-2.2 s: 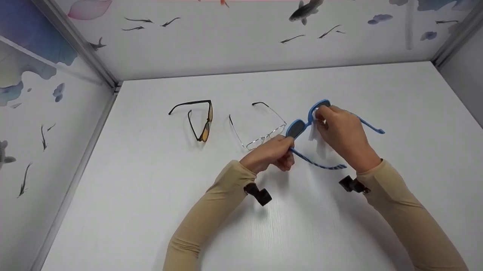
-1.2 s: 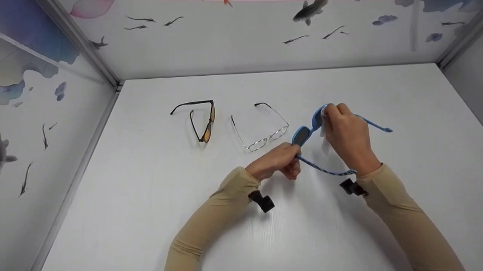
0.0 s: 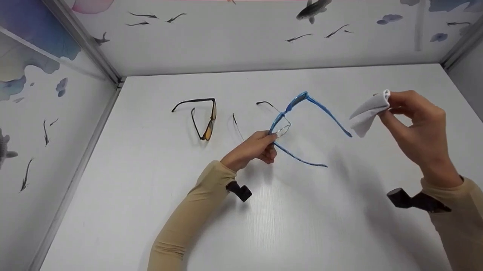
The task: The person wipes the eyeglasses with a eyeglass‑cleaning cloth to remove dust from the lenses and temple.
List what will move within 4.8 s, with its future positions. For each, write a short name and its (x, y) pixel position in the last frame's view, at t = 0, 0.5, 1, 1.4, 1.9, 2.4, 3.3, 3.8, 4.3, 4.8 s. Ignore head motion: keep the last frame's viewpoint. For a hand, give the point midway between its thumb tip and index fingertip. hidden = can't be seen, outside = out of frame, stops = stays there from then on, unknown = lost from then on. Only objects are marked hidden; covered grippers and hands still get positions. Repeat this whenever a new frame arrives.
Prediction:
blue-framed sunglasses: (285, 113) (284, 111) (294, 121) (301, 127) (285, 110) (288, 113) (296, 126) (295, 126) (294, 125) (282, 115)
white cleaning cloth: (369, 112) (348, 128) (337, 127) (334, 121) (333, 133) (332, 135) (341, 116) (321, 123) (322, 139) (321, 152)
left hand: (280, 142) (276, 140) (280, 150) (284, 154) (276, 138) (278, 142) (281, 151) (281, 152) (279, 149) (272, 140)
right hand: (381, 108) (356, 124) (341, 121) (338, 115) (337, 127) (335, 127) (345, 109) (329, 118) (334, 136) (334, 149)

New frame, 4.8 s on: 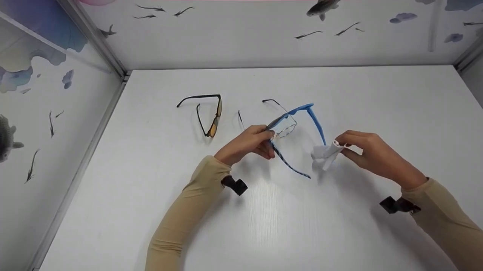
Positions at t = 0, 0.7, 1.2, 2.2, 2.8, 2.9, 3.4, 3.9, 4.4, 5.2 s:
blue-framed sunglasses: (289, 114) (296, 121) (297, 123) (284, 109) (289, 115) (287, 115) (275, 105) (269, 103) (268, 104) (285, 115)
white cleaning cloth: (327, 153) (327, 135) (326, 137) (309, 159) (294, 149) (293, 147) (314, 149) (329, 149) (323, 151) (290, 153)
left hand: (277, 139) (282, 151) (282, 150) (280, 141) (292, 151) (293, 151) (282, 142) (276, 139) (277, 139) (294, 151)
right hand: (340, 151) (332, 130) (336, 132) (320, 156) (300, 149) (298, 149) (327, 150) (342, 148) (337, 149) (296, 153)

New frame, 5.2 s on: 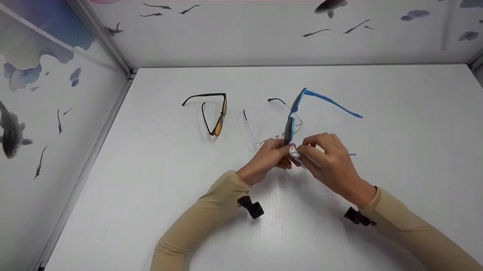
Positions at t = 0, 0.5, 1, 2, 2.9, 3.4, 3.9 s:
blue-framed sunglasses: (291, 114) (291, 115) (297, 96) (359, 128) (343, 131) stops
white cleaning cloth: (295, 154) (316, 162) (357, 141) (383, 139) (372, 138) (338, 140) (318, 155)
left hand: (300, 151) (297, 151) (295, 131) (328, 122) (307, 112) (245, 102) (227, 99)
right hand: (301, 154) (324, 156) (372, 136) (404, 134) (382, 134) (342, 139) (343, 139)

